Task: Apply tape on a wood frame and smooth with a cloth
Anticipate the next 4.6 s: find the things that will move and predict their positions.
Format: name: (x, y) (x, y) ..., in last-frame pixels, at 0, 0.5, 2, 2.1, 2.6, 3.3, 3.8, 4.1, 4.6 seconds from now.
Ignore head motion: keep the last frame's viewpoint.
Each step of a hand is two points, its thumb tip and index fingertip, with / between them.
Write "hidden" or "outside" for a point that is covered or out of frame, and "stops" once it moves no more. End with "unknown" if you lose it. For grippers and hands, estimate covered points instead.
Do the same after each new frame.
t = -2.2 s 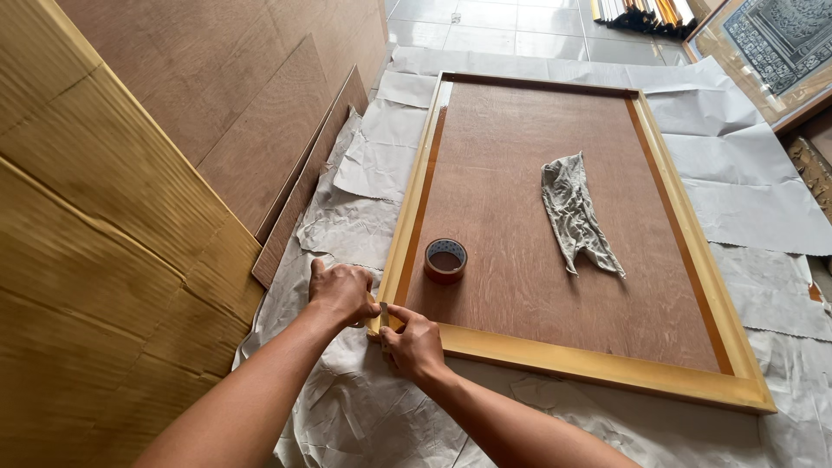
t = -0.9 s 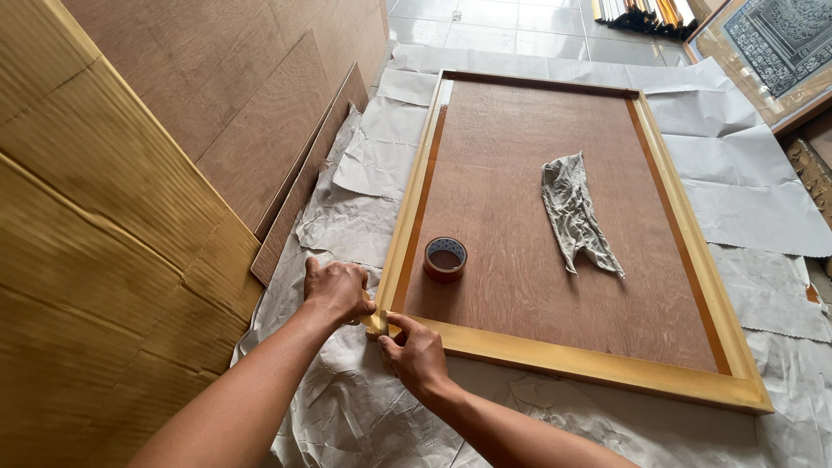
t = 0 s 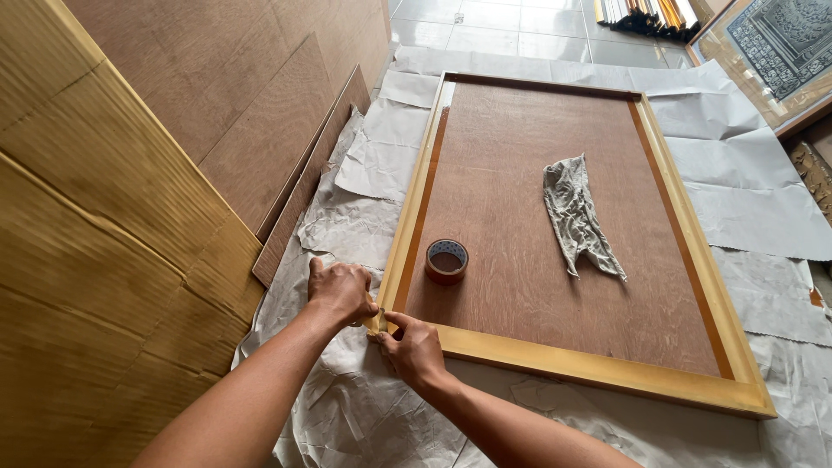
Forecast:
grey-white cloth rag: (577, 218) (577, 218) (580, 216) (584, 216) (590, 210) (639, 258) (802, 370) outside (668, 385)
left hand: (368, 302)/(365, 302) (375, 292)/(361, 289) (505, 334)/(514, 292) (512, 349)/(526, 306) (487, 350)/(512, 327) (562, 355)/(574, 292) (725, 350)/(758, 330) outside/(698, 451) (543, 422)/(595, 387)
right hand: (377, 332)/(383, 314) (374, 340)/(375, 319) (554, 268)/(553, 274) (565, 268)/(569, 261) (561, 272)/(561, 267) (654, 238)/(650, 246) (807, 316)/(759, 313) (742, 403)/(740, 411) (625, 379)/(617, 378)

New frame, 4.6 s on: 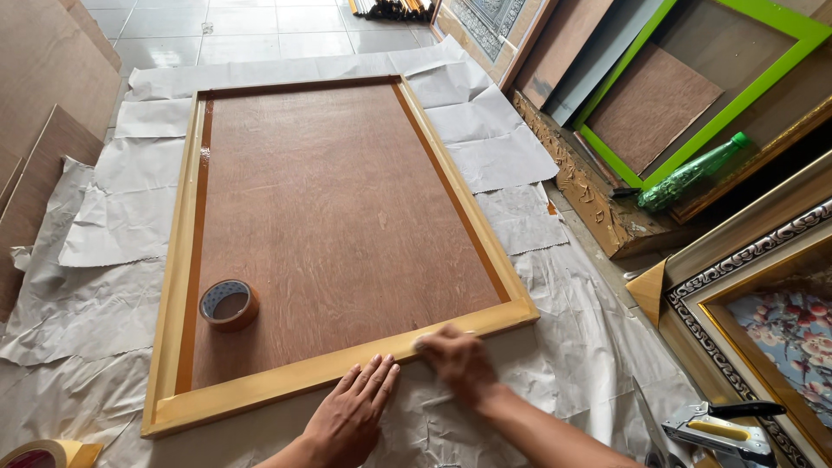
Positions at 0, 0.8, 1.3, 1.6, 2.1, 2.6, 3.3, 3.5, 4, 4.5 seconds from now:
grey-white cloth rag: (426, 348) (443, 340) (322, 383) (234, 414) (212, 394) (420, 350) (400, 355) (403, 356) (482, 332) (514, 319)
left hand: (371, 422)/(397, 369) (347, 426)/(368, 379) (263, 458)/(278, 403) outside/(200, 424) outside/(165, 427) (339, 431)/(347, 374) (378, 368)/(375, 371) (372, 364)/(375, 372) (378, 367)/(377, 371) (445, 351)/(441, 351)
right hand: (418, 349)/(416, 350) (451, 357)/(437, 341) (336, 384)/(313, 381) (253, 414)/(227, 416) (185, 437)/(171, 428) (446, 372)/(415, 350) (403, 364)/(402, 359) (403, 363)/(406, 358) (473, 343)/(485, 331) (494, 338)/(516, 321)

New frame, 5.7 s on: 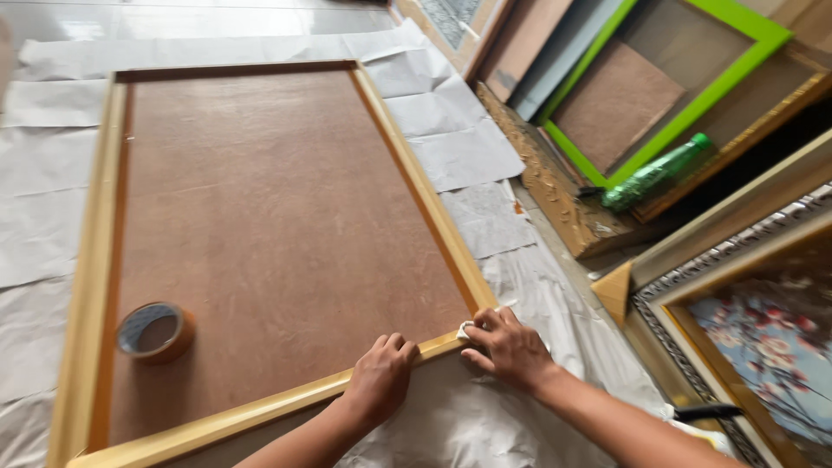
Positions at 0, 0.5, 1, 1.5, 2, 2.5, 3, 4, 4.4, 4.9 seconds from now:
grey-white cloth rag: (465, 331) (266, 408) (197, 437) (204, 437) outside (186, 436) (359, 410) (393, 385) (202, 444) (252, 429)
left hand: (396, 365)/(406, 365) (160, 454)/(152, 461) outside outside outside outside/(161, 444) (327, 392)/(320, 368) (189, 459)/(152, 462) outside (222, 460)/(216, 411)
right hand: (465, 355)/(465, 332) (263, 416)/(269, 413) (187, 446)/(207, 431) (188, 454)/(220, 436) outside (190, 458)/(199, 438) (358, 377)/(358, 350) (357, 385)/(349, 383) (165, 456)/(160, 453) (219, 411)/(239, 423)

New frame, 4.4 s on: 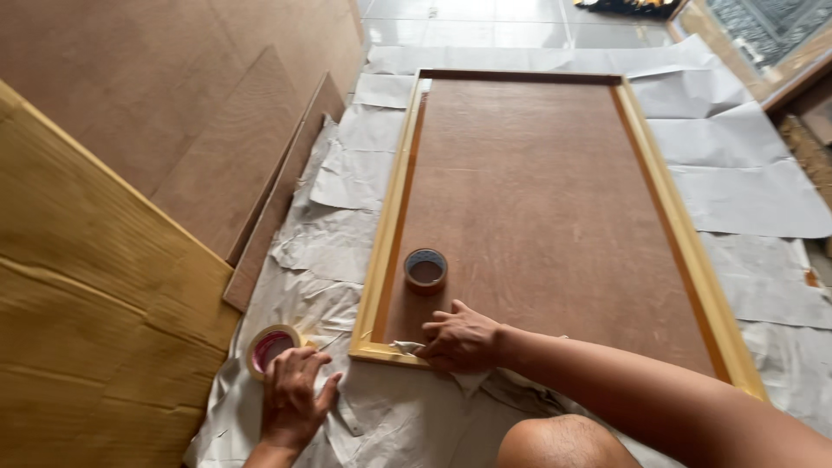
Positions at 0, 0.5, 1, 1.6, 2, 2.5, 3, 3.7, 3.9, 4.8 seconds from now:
grey-white cloth rag: (449, 368) (489, 376) (649, 427) (697, 440) (712, 438) (700, 400) (721, 441) (617, 379) (551, 376) (564, 400)
left hand: (337, 376)/(329, 358) (458, 387)/(462, 349) (617, 408)/(639, 382) (692, 426)/(722, 390) (713, 427)/(747, 389) (680, 432)/(720, 382) (628, 430)/(661, 381) (523, 377)/(523, 374) (522, 381)/(519, 377) (353, 346)/(353, 352)
right hand: (427, 364)/(418, 360) (470, 350)/(481, 366) (764, 434)/(782, 412) (762, 421)/(771, 400) (782, 415)/(796, 397) (690, 418)/(702, 374) (769, 441)/(753, 385) (617, 379)/(612, 365) (545, 375)/(540, 367) (504, 368)/(506, 364)

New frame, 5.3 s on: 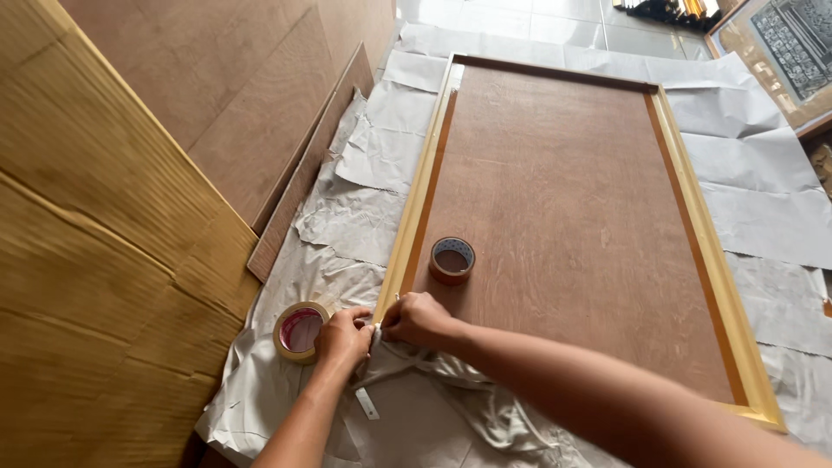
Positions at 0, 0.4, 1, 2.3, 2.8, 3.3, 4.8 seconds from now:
grey-white cloth rag: (468, 390) (480, 416) (476, 387) (458, 401) (456, 401) (455, 397) (497, 383)
yellowish tape roll with pink core: (303, 331) (303, 331) (309, 319) (316, 318) stops
left hand: (367, 328)/(369, 312) (321, 278)/(333, 284) (279, 278)/(273, 291) (364, 339)/(381, 319) (372, 348)/(380, 323) (367, 353)/(378, 321) (449, 366)/(456, 342)
right hand: (381, 334)/(384, 329) (376, 346)/(369, 326) (349, 378)/(336, 344) (438, 351)/(424, 340) (403, 323)/(388, 308) (407, 323)/(390, 311) (491, 362)/(460, 350)

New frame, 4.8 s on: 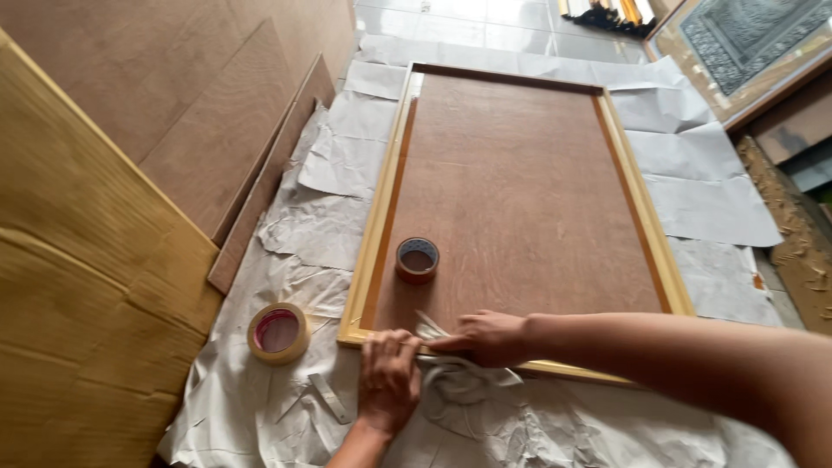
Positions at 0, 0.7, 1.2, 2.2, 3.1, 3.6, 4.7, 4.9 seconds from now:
grey-white cloth rag: (462, 377) (582, 401) (610, 403) (402, 361) (546, 392) (613, 403) (601, 367) (558, 377)
left hand: (414, 365)/(419, 341) (459, 361)/(449, 357) (460, 361)/(458, 355) (354, 369)/(340, 329) (527, 390)/(523, 360) (527, 391)/(522, 363) (449, 357)/(446, 350) (414, 350)/(412, 346)
right hand: (454, 357)/(424, 348) (536, 370)/(501, 346) (577, 370)/(577, 376) (377, 343)/(343, 328) (547, 385)/(530, 351) (682, 403)/(666, 372) (604, 376)/(595, 366) (521, 363)/(518, 355)

